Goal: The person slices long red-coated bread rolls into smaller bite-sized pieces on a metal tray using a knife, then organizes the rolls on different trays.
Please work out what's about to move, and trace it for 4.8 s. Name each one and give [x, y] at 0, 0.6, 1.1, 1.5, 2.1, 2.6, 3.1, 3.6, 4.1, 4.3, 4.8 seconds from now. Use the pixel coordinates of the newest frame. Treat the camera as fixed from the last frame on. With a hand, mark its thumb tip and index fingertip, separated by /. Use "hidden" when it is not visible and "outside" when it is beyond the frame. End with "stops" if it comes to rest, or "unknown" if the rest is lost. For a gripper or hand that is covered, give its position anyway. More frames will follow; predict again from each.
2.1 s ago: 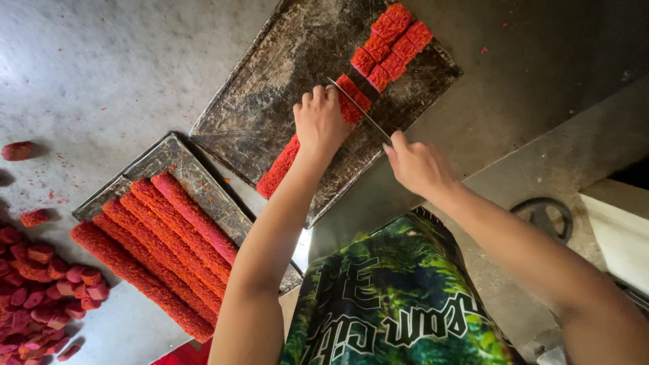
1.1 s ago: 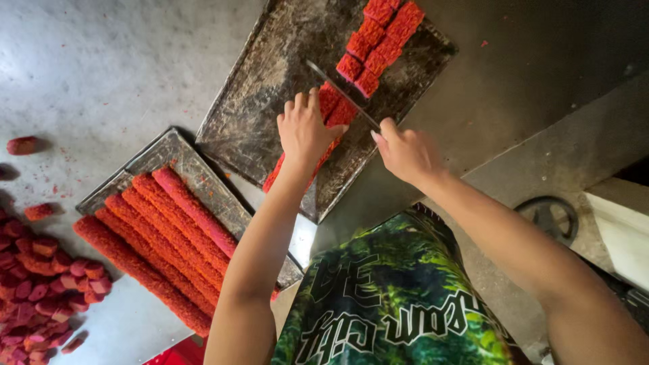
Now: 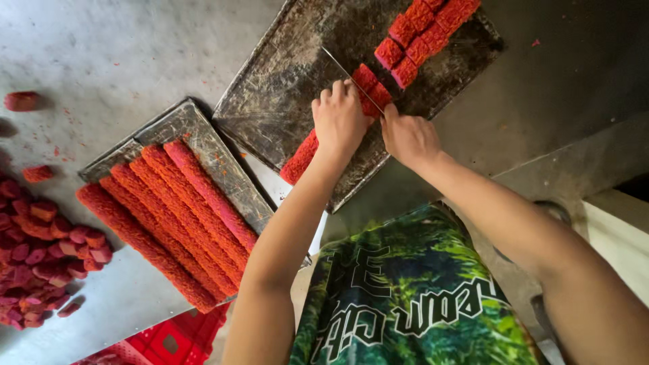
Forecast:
white-handled knife: [367, 96] [362, 125] [359, 120] [355, 114] [356, 145] [346, 134] [341, 124] [350, 142] [351, 144] [350, 144] [337, 133]
red-coated bread roll: [322, 124] [308, 133] [317, 137] [312, 145] [304, 145] [312, 147] [308, 151] [305, 147] [304, 143] stops
red-coated bread roll: [338, 139] [324, 148] [333, 151] [327, 159] [322, 160] [328, 162] [324, 165] [324, 161] [323, 157] stops
left hand: [366, 120]/[347, 79] [348, 139]/[326, 97] [356, 138]/[337, 104] [357, 141]/[336, 107] [341, 156]/[314, 119] [349, 155]/[326, 120] [345, 156]/[322, 121] [342, 158]/[312, 119] [338, 154]/[313, 120] [339, 152]/[313, 119] [339, 154]/[318, 125]
right hand: [384, 122]/[393, 119] [378, 151]/[390, 148] [379, 145]/[387, 142] [373, 138]/[382, 134] [372, 169]/[383, 164] [369, 162]/[378, 161] [361, 143]/[370, 143] [369, 167]/[379, 163] [368, 171]/[379, 167] [368, 169]/[379, 165] [361, 152]/[365, 150]

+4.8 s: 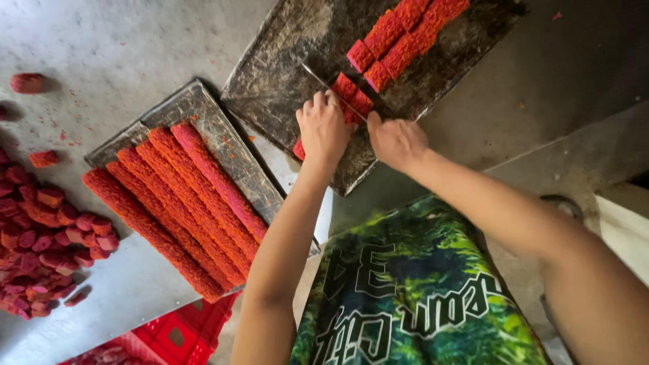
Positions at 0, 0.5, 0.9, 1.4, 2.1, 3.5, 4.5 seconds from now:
white-handled knife: [350, 106] [357, 102] [361, 131] [343, 117] [353, 141] [345, 147] [336, 135]
red-coated bread roll: [320, 115] [322, 120] [320, 120] [319, 120] [315, 133] [310, 144] [312, 139]
red-coated bread roll: [339, 130] [341, 140] [339, 139] [336, 138] [336, 152] [328, 161] [328, 154]
left hand: [351, 128]/[331, 96] [353, 133]/[319, 92] [344, 143]/[321, 106] [345, 143]/[323, 107] [341, 158]/[311, 119] [339, 166]/[305, 128] [339, 163]/[313, 128]
right hand: [374, 126]/[378, 125] [373, 129]/[385, 126] [379, 157]/[389, 153] [364, 144]/[373, 140] [374, 165]/[383, 161] [367, 170]/[375, 163] [359, 153]/[366, 148]

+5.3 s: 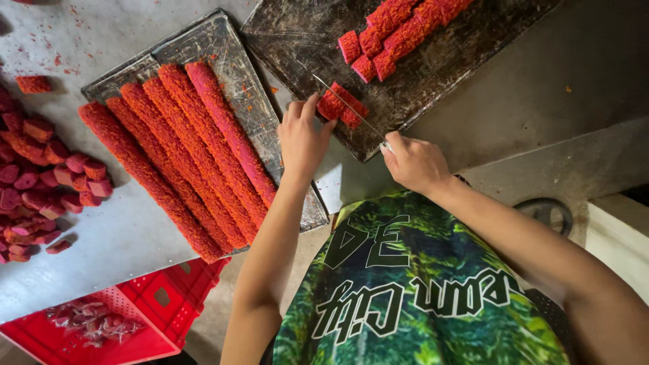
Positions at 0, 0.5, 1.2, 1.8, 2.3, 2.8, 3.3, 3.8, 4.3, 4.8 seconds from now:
white-handled knife: [361, 118] [353, 122] [326, 96] [300, 80] [559, 60] outside outside stops
dark worn metal tray: [401, 25] [401, 25] [401, 25] [401, 25] [401, 25] [401, 25] outside outside [183, 138] [284, 94]
red-coated bread roll: [332, 100] [332, 97] [322, 86] [312, 80] [340, 47] [340, 47] [327, 65] [263, 112] [70, 294] hidden
red-coated bread roll: [353, 115] [349, 115] [337, 101] [325, 94] [359, 65] [359, 65] [346, 87] [276, 146] [75, 332] hidden
left hand: [332, 124]/[315, 95] [333, 118]/[319, 93] [345, 125]/[316, 85] [341, 123]/[316, 83] [355, 117]/[314, 82] [372, 102]/[338, 95] [348, 70]/[344, 92] [306, 95]/[313, 100] [181, 228]/[172, 232] [290, 262]/[279, 261]
right hand: [383, 150]/[391, 142] [381, 151]/[388, 146] [374, 142]/[381, 135] [359, 130]/[368, 124] [554, 64]/[569, 67] outside outside outside [327, 77]/[326, 80] unknown

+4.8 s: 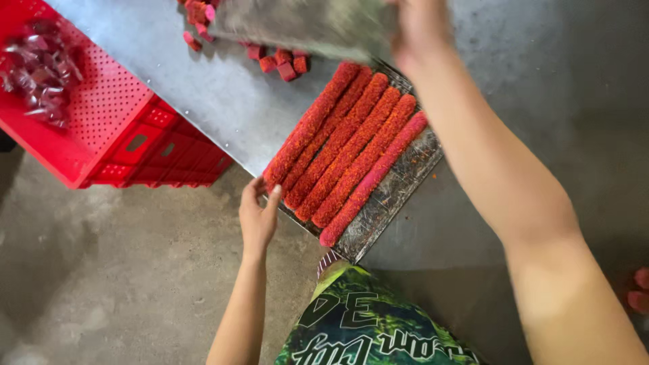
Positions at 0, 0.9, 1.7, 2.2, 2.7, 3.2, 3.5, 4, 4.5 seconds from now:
dark worn metal tray: [495, 132] [564, 216] [547, 214] stops
red-coated bread roll: [309, 124] [309, 124] [309, 124] [309, 124] [309, 124] [309, 124] [309, 124] [308, 50] [294, 45]
small red bread piece: [643, 278] [643, 278] outside [456, 80] outside outside stops
small red bread piece: [639, 301] [639, 301] outside [452, 89] outside outside stops
left hand: [281, 187]/[263, 175] [417, 149]/[413, 141] [375, 196]/[365, 178] [357, 159]/[379, 163] outside [310, 117]/[289, 91] [303, 129]/[284, 106] [271, 147]/[253, 131] [270, 144]/[251, 128]

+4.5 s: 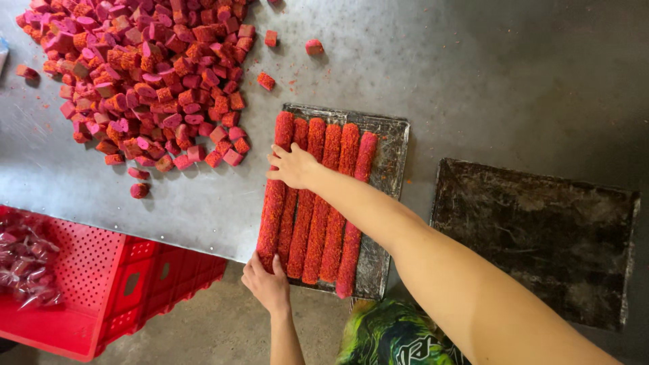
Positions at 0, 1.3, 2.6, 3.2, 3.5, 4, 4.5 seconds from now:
red-coated bread roll: [275, 191] [486, 170] [532, 174] [532, 174] [532, 174] [573, 153] [539, 157]
red-coated bread roll: hidden [286, 138] [283, 169] [413, 166] [537, 207] outside outside
left hand: [277, 257]/[255, 250] [419, 178]/[426, 153] [282, 234]/[267, 232] [326, 214]/[321, 198] [420, 216]/[423, 203] [480, 171]/[486, 147] [509, 176]/[515, 156]
right hand: [283, 174]/[270, 174] [497, 184]/[496, 162] [285, 150]/[276, 146] [409, 178]/[405, 161] [501, 233]/[501, 223] [606, 188]/[621, 178] [608, 157]/[634, 151]

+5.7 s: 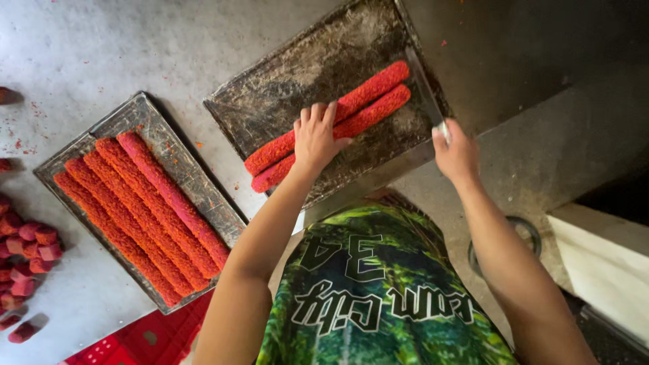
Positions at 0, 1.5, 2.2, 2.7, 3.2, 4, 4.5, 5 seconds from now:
white-handled knife: [432, 103] [418, 98] [414, 87] [401, 69] [401, 66] [402, 96] [384, 88] [391, 83]
red-coated bread roll: [327, 118] [332, 108] [330, 97] [326, 86] [333, 91] [321, 102] [319, 104] [317, 108]
red-coated bread roll: [333, 137] [379, 106] [376, 86] [365, 49] [375, 58] [361, 81] [354, 71] [364, 94]
left hand: [349, 143]/[334, 101] [381, 116]/[366, 65] [377, 103]/[370, 67] [380, 95]/[375, 65] [387, 103]/[378, 64] [369, 112]/[359, 76] [373, 112]/[364, 79] [364, 113]/[350, 69]
right hand: [434, 131]/[446, 120] [417, 127]/[422, 120] [411, 121]/[418, 123] [402, 113]/[411, 111] [399, 105]/[409, 108] [402, 134]/[413, 135] [387, 122]/[397, 123] [389, 116]/[398, 118]

